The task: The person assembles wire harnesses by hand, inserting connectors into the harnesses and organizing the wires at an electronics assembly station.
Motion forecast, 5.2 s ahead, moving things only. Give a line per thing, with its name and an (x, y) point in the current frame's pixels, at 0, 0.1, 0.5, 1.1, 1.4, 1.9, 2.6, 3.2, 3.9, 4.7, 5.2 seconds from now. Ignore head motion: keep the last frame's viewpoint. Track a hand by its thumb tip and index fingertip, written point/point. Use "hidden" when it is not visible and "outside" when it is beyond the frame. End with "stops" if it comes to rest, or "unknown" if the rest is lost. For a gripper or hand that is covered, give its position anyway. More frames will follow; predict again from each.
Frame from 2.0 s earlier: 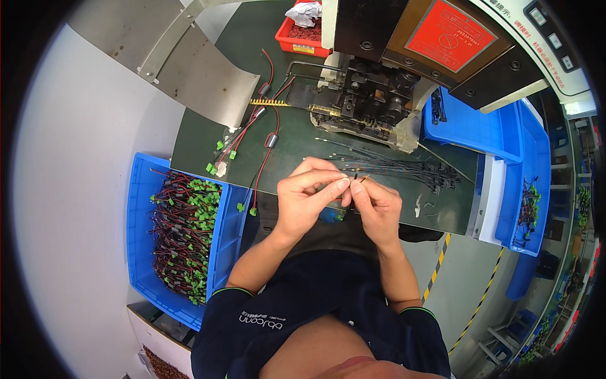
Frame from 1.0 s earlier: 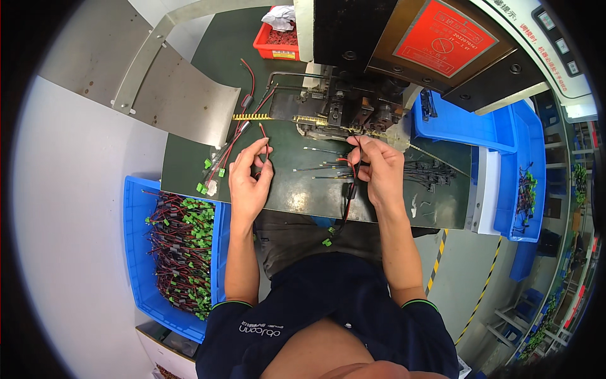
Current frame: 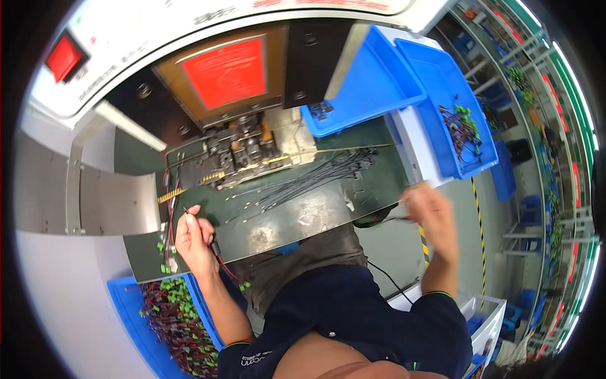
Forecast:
red-black harness with green connectors: (402, 218) (477, 199) hidden hidden hidden hidden hidden hidden hidden hidden hidden
red-black harness with green connectors: (216, 249) (218, 246) (221, 254) (233, 257) (252, 244) (280, 245) (292, 240) (279, 237) (281, 247) (269, 251) (268, 254)
thin black wire: hidden hidden hidden (300, 187) (395, 118) (315, 191) (301, 204) (277, 219) (267, 223) (272, 243) (270, 244)
left hand: (190, 214)/(198, 206) (194, 209)/(202, 203) (202, 211)/(205, 205) (221, 235)/(222, 232) (237, 230)/(234, 227) (257, 229)/(254, 227) (270, 220)/(267, 214) (260, 222)/(252, 212) (272, 241)/(270, 237) (254, 239)/(251, 232) (257, 239)/(256, 236)
right hand: (419, 190)/(409, 197) (476, 167)/(467, 170) (386, 161)/(384, 152) (313, 183)/(312, 179) (388, 125)/(390, 116) (324, 205)/(321, 201) (308, 215)/(308, 211) (282, 228)/(278, 223) (269, 224)/(261, 226) (277, 240)/(277, 237) (274, 238)/(275, 235)

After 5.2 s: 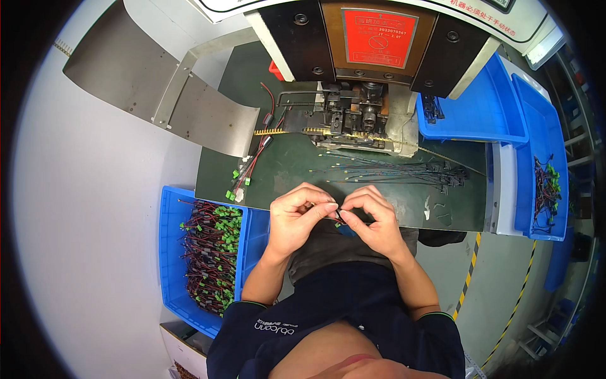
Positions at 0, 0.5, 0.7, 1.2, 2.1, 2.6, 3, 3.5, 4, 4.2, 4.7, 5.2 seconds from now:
red-black harness with green connectors: (335, 219) (339, 221) (340, 220) (341, 221) (346, 218) (351, 213) (362, 204) (361, 198) (361, 197) (360, 196) (499, 256) hidden
red-black harness with green connectors: (259, 153) (259, 153) (259, 153) (259, 153) (259, 153) (259, 153) (268, 160) (272, 168) (272, 169) (266, 175) (264, 178) (243, 216)
red-black harness with green connectors: (267, 119) (267, 119) (267, 119) (267, 119) (267, 119) (267, 119) (284, 142) (289, 151) (288, 150) stops
thin black wire: (339, 213) (345, 223) (347, 223) (344, 226) (352, 218) (360, 215) (363, 201) (363, 189) (363, 190) (361, 189) (501, 257) hidden
left hand: (330, 204)/(330, 201) (339, 208)/(335, 205) (339, 207)/(336, 204) (338, 201)/(337, 197) (342, 203)/(347, 196) (322, 178)/(327, 170) (287, 161)/(282, 152) (290, 168)/(287, 163) (283, 168)/(285, 158) (282, 171)/(281, 153) (270, 171)/(274, 155) (235, 204)/(233, 188)
right hand: (345, 210)/(347, 208) (344, 206)/(344, 202) (344, 205)/(341, 202) (342, 208)/(336, 215) (350, 208)/(345, 219) (358, 194)/(350, 204) (364, 162)/(352, 168) (369, 145)/(356, 149) (369, 145)/(356, 149) (368, 144)/(355, 149) (532, 232)/(517, 236) (466, 191)/(465, 177)

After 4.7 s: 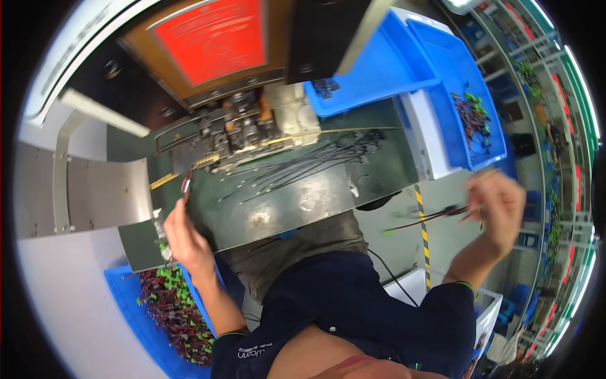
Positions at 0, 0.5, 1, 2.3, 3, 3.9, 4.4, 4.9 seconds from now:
red-black harness with green connectors: (182, 227) (179, 281) (218, 265) (262, 248) (275, 246) (276, 240) stops
thin black wire: hidden hidden (284, 178) (273, 229) (272, 231) (277, 228) (279, 232) (279, 234)
left hand: (185, 216)/(181, 200) (166, 272)/(157, 258) (227, 244)/(221, 238) (245, 228)/(244, 220) (263, 232)/(263, 223) (264, 225)/(264, 217) (265, 223)/(267, 214) (267, 224)/(269, 213)
right hand: (478, 177)/(463, 184) (391, 156)/(385, 144) (302, 182)/(298, 178) (288, 232)/(287, 231) (279, 229)/(278, 225) (275, 219)/(269, 218) (276, 224)/(274, 226) (276, 225)/(275, 227)

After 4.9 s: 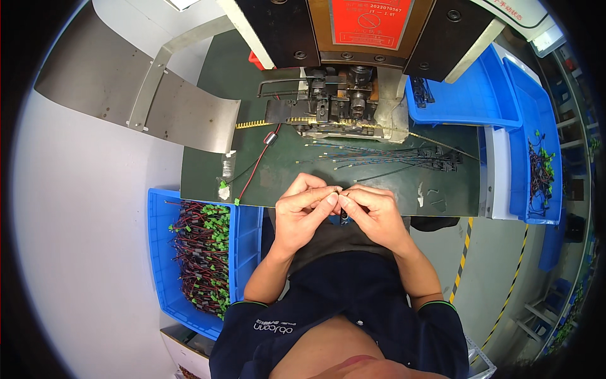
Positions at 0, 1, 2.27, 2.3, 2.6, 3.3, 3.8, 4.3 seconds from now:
red-black harness with green connectors: (342, 213) (352, 189) (361, 200) (367, 199) (534, 249) hidden hidden hidden
red-black harness with green connectors: (270, 138) (270, 138) (265, 175) (265, 176) (263, 188) (201, 260) (231, 265) (310, 225)
thin black wire: (341, 210) (343, 189) (359, 197) (367, 196) (531, 250) hidden hidden hidden
left hand: (333, 197)/(339, 187) (293, 157)/(289, 138) (280, 161)/(278, 152) (280, 162)/(278, 151) (263, 165)/(262, 151) (152, 258)/(161, 242) (188, 287)/(202, 280) (300, 216)/(305, 194)
right hand: (342, 201)/(339, 203) (353, 144)/(345, 154) (377, 156)/(367, 166) (388, 171)/(378, 180) (552, 220)/(543, 225) (513, 173)/(514, 166) (545, 183)/(546, 170) (390, 190)/(384, 177)

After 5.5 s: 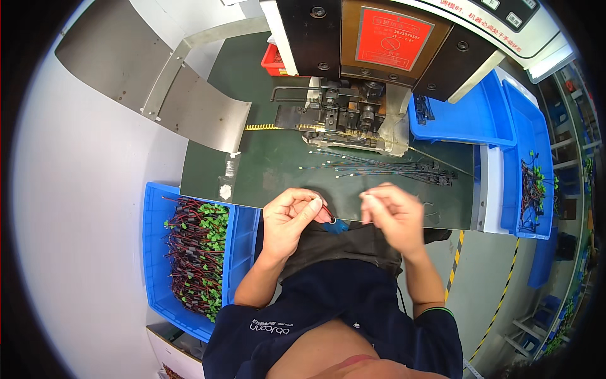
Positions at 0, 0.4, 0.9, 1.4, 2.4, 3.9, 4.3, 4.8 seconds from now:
thin black wire: (365, 189) (350, 209) (358, 195) (338, 202) (327, 209) (332, 214) (334, 213) (341, 208)
left hand: (317, 203)/(318, 199) (317, 205)/(316, 200) (338, 218)/(333, 216) (316, 202)/(318, 196) (318, 201)/(313, 200) (324, 199)/(328, 195) stops
right hand: (369, 202)/(365, 198) (329, 211)/(327, 205) (336, 195)/(330, 190) (341, 198)/(332, 189) (326, 207)/(327, 201) (333, 204)/(328, 208) (334, 204)/(330, 210) (344, 190)/(336, 192)

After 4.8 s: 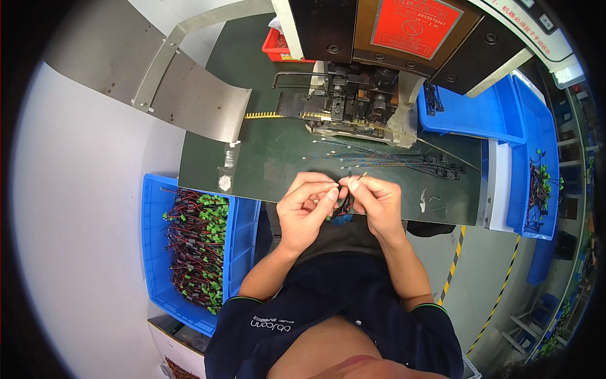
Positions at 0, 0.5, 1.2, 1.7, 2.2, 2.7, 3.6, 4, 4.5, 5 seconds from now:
red-black harness with green connectors: (343, 206) (353, 190) (351, 187) (400, 230) (571, 191) hidden hidden hidden hidden hidden
thin black wire: (347, 202) (347, 182) (346, 183) (401, 228) (571, 191) hidden hidden hidden hidden hidden
bundle of thin black wires: (400, 162) (400, 162) (400, 162) (395, 159) (405, 168) (398, 168) (405, 170) (391, 168) (369, 172) (367, 170)
left hand: (332, 190)/(336, 185) (308, 172)/(305, 166) (311, 171)/(309, 166) (353, 177)/(355, 164) (351, 175)/(361, 165) (346, 176)/(349, 168) (344, 176)/(347, 167) (344, 176)/(347, 167) (248, 208)/(244, 205) (203, 219)/(197, 238)
right hand: (350, 182)/(341, 184) (368, 136)/(358, 137) (369, 133)/(359, 135) (420, 215)/(410, 219) (572, 203)/(573, 196) (537, 151)/(532, 145) (529, 227)/(544, 192) (538, 208)/(550, 185) (380, 185)/(377, 169) (379, 180)/(376, 168)

